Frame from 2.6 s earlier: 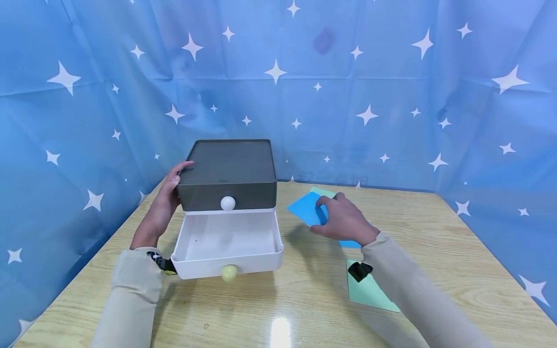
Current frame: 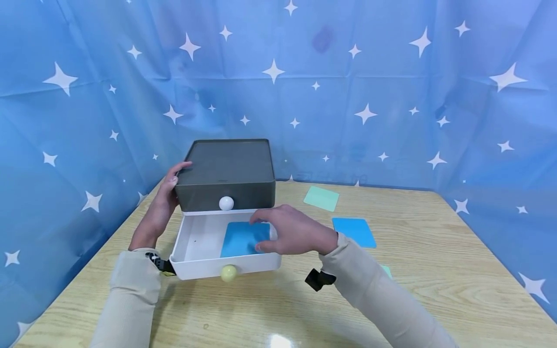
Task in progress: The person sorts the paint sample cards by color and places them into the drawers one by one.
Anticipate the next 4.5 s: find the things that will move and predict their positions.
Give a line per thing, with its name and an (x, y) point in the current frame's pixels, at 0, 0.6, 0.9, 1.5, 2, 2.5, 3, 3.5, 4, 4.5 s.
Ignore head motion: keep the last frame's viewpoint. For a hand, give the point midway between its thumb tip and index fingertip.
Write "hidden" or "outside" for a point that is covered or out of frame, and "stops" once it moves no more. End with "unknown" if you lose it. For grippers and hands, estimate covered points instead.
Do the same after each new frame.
blue paint sample card: (353, 232) (353, 232) (353, 232) (349, 233) (349, 230) (347, 228) (341, 223) (329, 220) (313, 224) (278, 246)
right hand: (260, 236) (331, 220) (348, 230) (349, 231) (350, 230) (350, 228) (344, 225) (334, 227) (318, 232) (287, 260)

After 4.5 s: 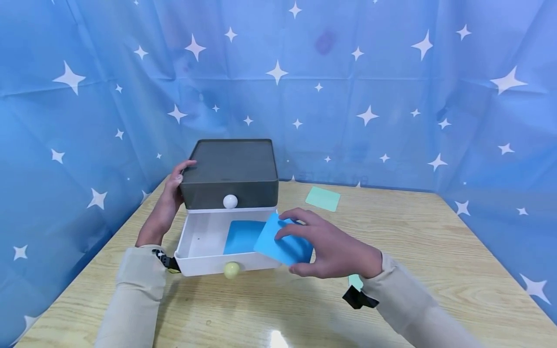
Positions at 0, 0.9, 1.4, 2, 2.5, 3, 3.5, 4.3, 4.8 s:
blue paint sample card: (284, 241) (248, 236) (241, 235) (245, 237) (248, 230) (248, 230) (248, 230) (248, 230) hidden
white drawer with a green knob: (231, 263) (231, 263) (231, 263) (231, 263) (231, 263) (230, 263) (230, 244) (231, 228) (233, 222)
right hand: (291, 257) (255, 247) (249, 244) (251, 239) (244, 251) (240, 276) (237, 251) (237, 237) (238, 230)

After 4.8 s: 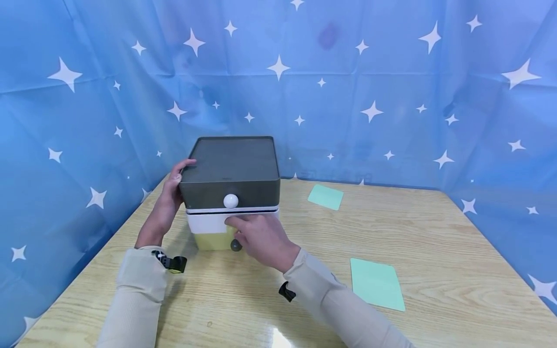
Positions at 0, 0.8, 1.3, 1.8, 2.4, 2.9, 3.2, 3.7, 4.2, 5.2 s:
olive green drawer with a gray knob: (234, 242) (234, 242) (235, 241) (235, 255) (236, 279) (235, 285) stops
mint green paint sample card: (377, 284) (377, 284) (377, 284) (377, 284) (377, 284) (377, 284) (377, 284) (377, 284) (376, 285) (363, 275)
right hand: (239, 230) (240, 245) (240, 247) (247, 261) (255, 286) (254, 297) (287, 294) (366, 294) (373, 300) (355, 284)

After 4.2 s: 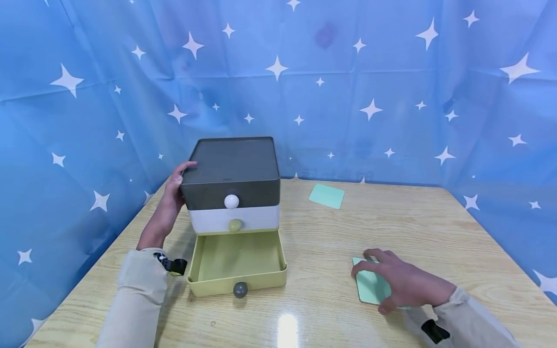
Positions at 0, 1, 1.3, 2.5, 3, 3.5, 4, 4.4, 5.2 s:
mint green paint sample card: (378, 282) (364, 273) (346, 266) (252, 260) (249, 254) (253, 257) stops
right hand: (375, 298) (356, 282) (340, 272) (254, 267) (249, 263) (256, 260) (299, 232) (318, 204) (319, 201)

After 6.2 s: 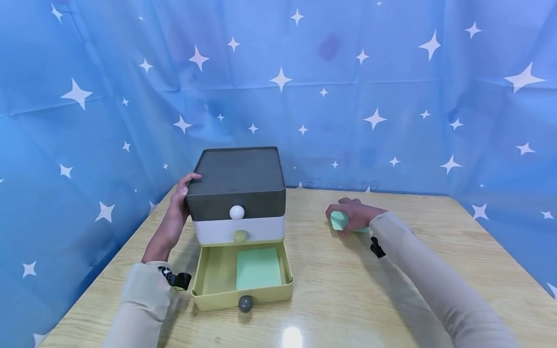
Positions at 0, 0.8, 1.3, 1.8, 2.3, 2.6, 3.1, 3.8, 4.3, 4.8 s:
mint green paint sample card: (347, 221) (344, 243) (331, 254) (314, 256) (290, 263) (277, 270) (262, 268) (256, 270) (252, 268) (245, 267)
right hand: (341, 228) (343, 253) (329, 264) (311, 265) (287, 274) (276, 276) (263, 273) (256, 274) (253, 272) (255, 270)

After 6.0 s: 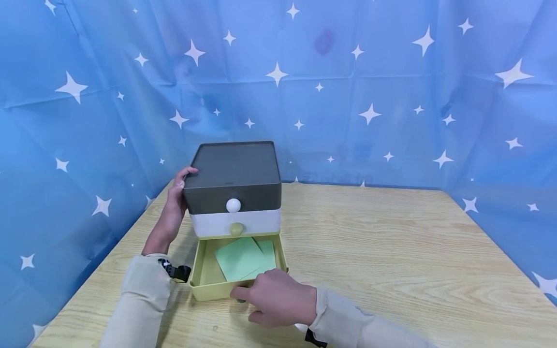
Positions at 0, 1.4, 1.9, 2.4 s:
olive green drawer with a gray knob: (241, 288) (239, 252) (239, 248) (239, 244)
right hand: (251, 308) (244, 264) (244, 258) (244, 256)

